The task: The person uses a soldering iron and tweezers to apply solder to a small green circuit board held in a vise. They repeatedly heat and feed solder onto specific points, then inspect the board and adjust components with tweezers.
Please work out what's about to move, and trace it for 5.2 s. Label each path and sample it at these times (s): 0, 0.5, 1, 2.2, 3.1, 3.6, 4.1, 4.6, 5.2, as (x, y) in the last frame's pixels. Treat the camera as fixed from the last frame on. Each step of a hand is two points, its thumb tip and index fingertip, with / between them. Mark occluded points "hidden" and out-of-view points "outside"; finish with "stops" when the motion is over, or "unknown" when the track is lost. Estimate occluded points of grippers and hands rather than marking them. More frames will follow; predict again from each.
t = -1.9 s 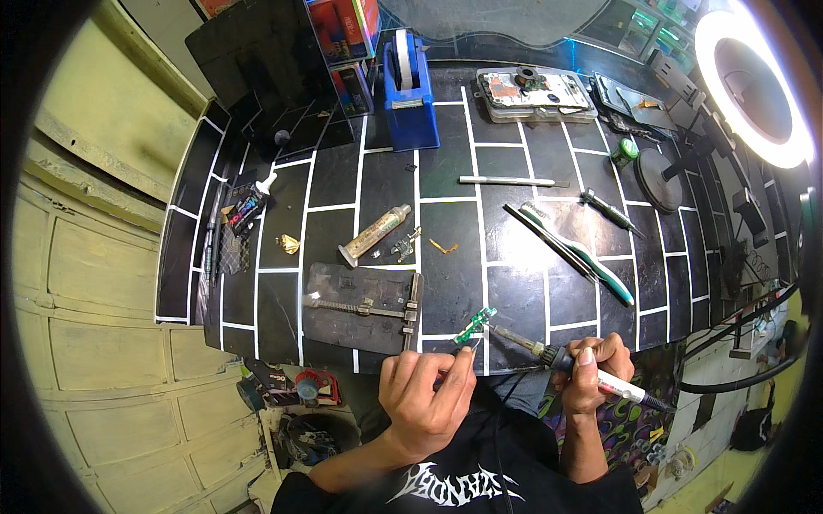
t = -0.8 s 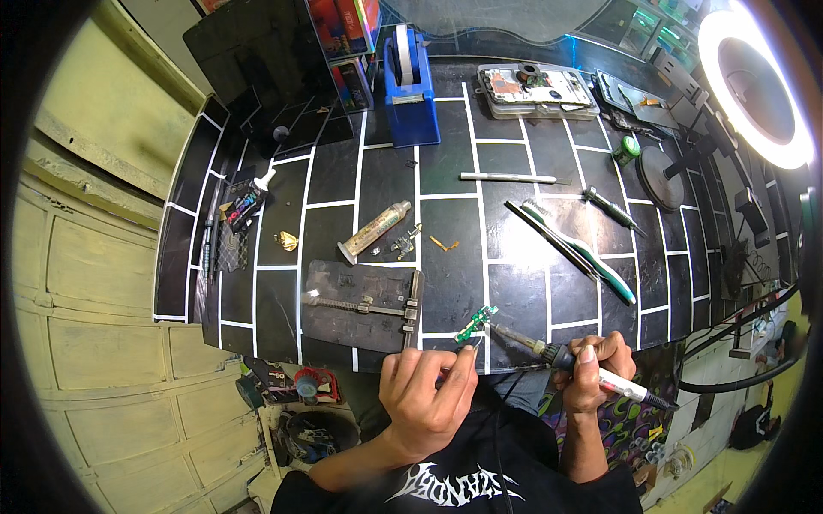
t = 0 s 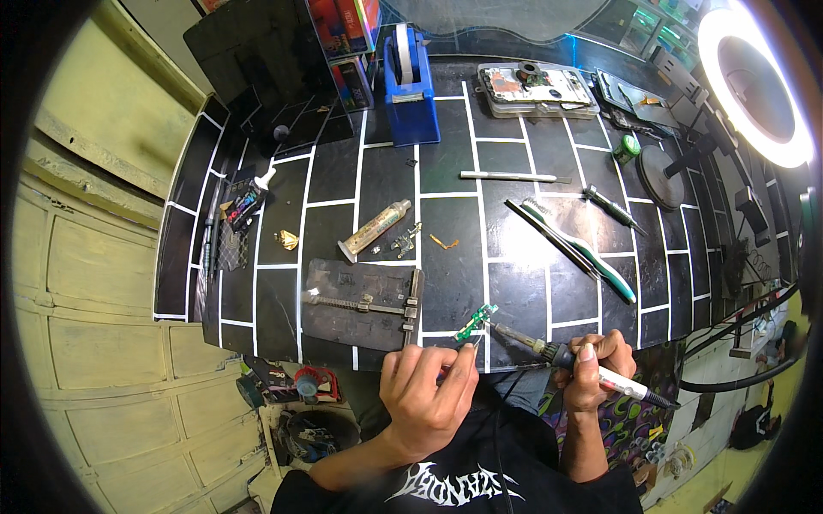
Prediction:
white-handled soldering iron: (574, 361) (575, 361) (575, 361) (577, 359) (576, 360) (580, 361) (576, 365) (586, 369) (480, 389)
red and blue solder wire spool: (440, 375) (442, 375) (441, 375) (442, 374) (440, 374) (371, 372) (307, 365) (254, 355) (217, 393)
small green circuit board: (477, 321) (477, 321) (477, 321) (477, 321) (477, 321) (477, 321) (477, 321) (477, 321) (470, 341)
left hand: (466, 363)/(470, 347) (469, 363)/(473, 348) (469, 364)/(473, 348) (471, 361)/(475, 344) (471, 361)/(475, 345) (467, 362)/(474, 347) (334, 349)/(328, 338) (258, 330)/(247, 319) (245, 408)/(229, 386)
right hand: (586, 342)/(585, 358) (586, 341)/(588, 358) (585, 341)/(588, 362) (587, 340)/(589, 359) (587, 338)/(590, 362) (590, 347)/(590, 361) (589, 344)/(589, 363) (573, 392)/(587, 372) (481, 412)/(475, 409)

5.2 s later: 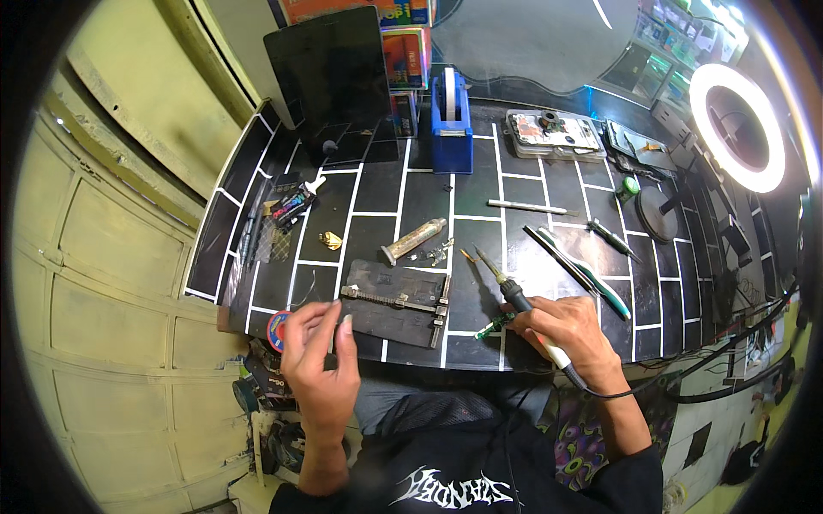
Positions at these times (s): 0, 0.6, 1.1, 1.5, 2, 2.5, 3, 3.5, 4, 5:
white-handled soldering iron: (526, 312) (542, 334) (555, 329) (623, 318) (603, 323) (594, 327) (582, 321) (581, 329) (584, 338) (618, 327)
red and blue solder wire spool: (287, 332) (287, 332) (287, 332) (312, 322) (448, 347) (459, 354) (471, 370) (473, 383) (463, 403) (451, 383)
flat metal circuit board vise: (395, 302) (433, 309) (484, 311) stops
left hand: (344, 325)/(336, 304) (391, 340)/(390, 311) (406, 338)/(405, 314) (327, 307)/(313, 295) (483, 342)/(498, 324) (490, 345)/(506, 325) (505, 363)/(520, 344) (512, 379)/(522, 359) (512, 402)/(516, 382) (493, 363)/(497, 355)
right hand: (525, 334)/(524, 325) (510, 355)/(540, 357) (527, 352)/(547, 343) (627, 335)/(625, 312) (595, 334)/(610, 317) (589, 334)/(603, 323) (541, 339)/(576, 326) (540, 359)/(581, 335) (546, 365)/(586, 346) (610, 350)/(616, 315)

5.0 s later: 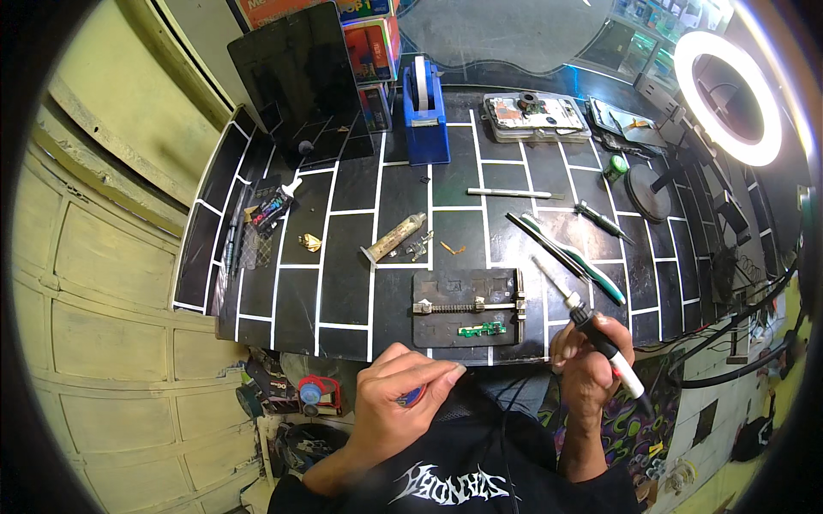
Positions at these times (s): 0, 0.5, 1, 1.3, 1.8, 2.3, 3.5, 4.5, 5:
white-handled soldering iron: (594, 334) (585, 345) (581, 335) (574, 336) stops
red and blue solder wire spool: (411, 396) (448, 384) (456, 366) (453, 362) (453, 363) (462, 357) stops
left hand: (453, 376)/(456, 367) (472, 361)/(476, 354) (481, 346)/(483, 339) (477, 342)/(477, 337) (476, 345)/(475, 340) (482, 339)/(479, 337) stops
right hand: (585, 362)/(592, 320) (596, 325)/(601, 341) (594, 313)/(596, 332) (583, 315)/(586, 334) (585, 317)/(589, 340) (589, 315)/(592, 337) (584, 318)/(591, 341) stops

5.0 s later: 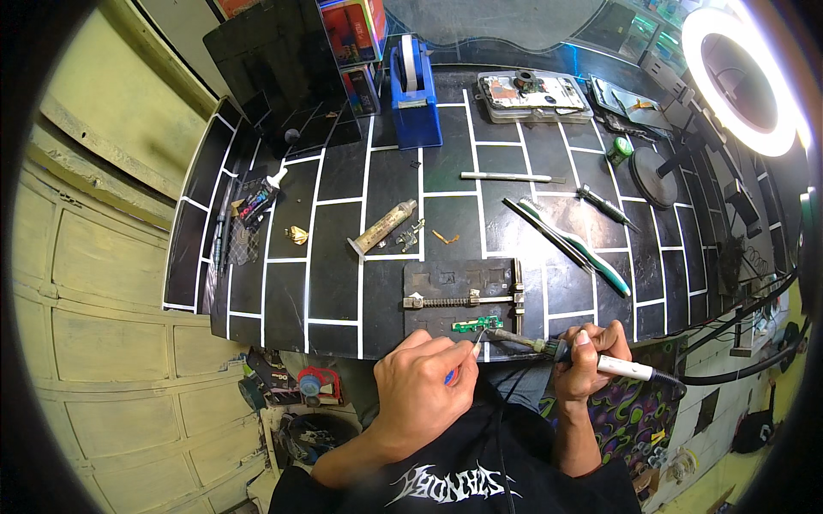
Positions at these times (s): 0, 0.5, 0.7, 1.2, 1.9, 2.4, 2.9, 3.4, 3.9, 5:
red and blue solder wire spool: (450, 375) (451, 377) (452, 376) (457, 374) (454, 374) (423, 375) (391, 375) (325, 315) (312, 311) (312, 311)

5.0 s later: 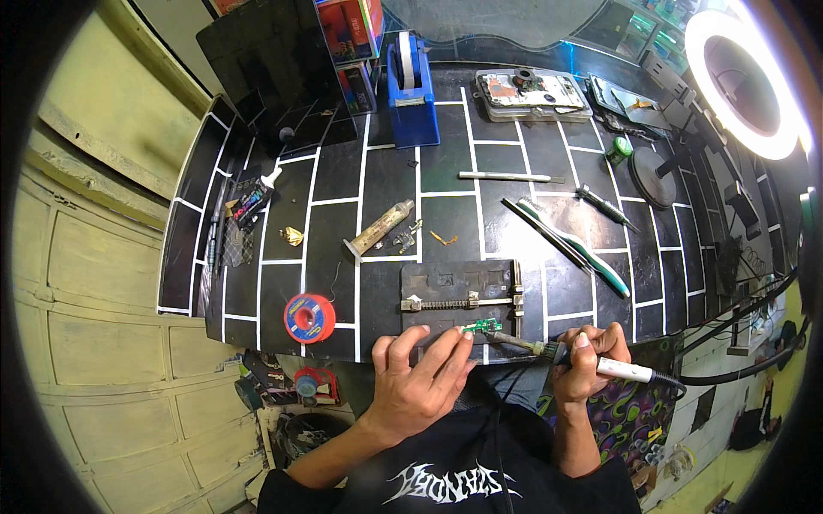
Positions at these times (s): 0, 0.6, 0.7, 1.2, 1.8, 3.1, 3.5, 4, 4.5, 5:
right hand: (581, 332)/(589, 358) (586, 333)/(592, 358) (585, 333)/(591, 357) (582, 333)/(589, 357) (587, 330)/(593, 353) (586, 336)/(593, 361) (583, 335)/(591, 360) (581, 336)/(592, 361) (580, 335)/(590, 360) (597, 342)/(598, 361)

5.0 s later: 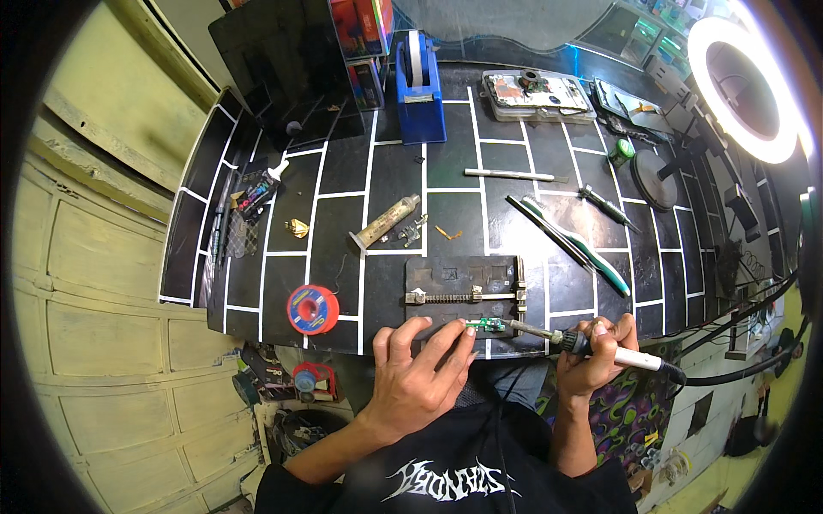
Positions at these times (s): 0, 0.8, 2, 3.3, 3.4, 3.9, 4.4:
white-handled soldering iron: (592, 347) (587, 382) (588, 353) (577, 352) stops
red and blue solder wire spool: (312, 310) (296, 316) hidden hidden hidden hidden hidden
left hand: (459, 362)/(468, 335) (298, 315)/(268, 284) (459, 358)/(473, 342) (460, 356)/(472, 336) (460, 357)/(472, 337) (463, 362)/(476, 343) (463, 362)/(474, 344)
right hand: (601, 327)/(603, 347) (600, 363)/(604, 381) (601, 327)/(604, 350) (586, 325)/(594, 353) stops

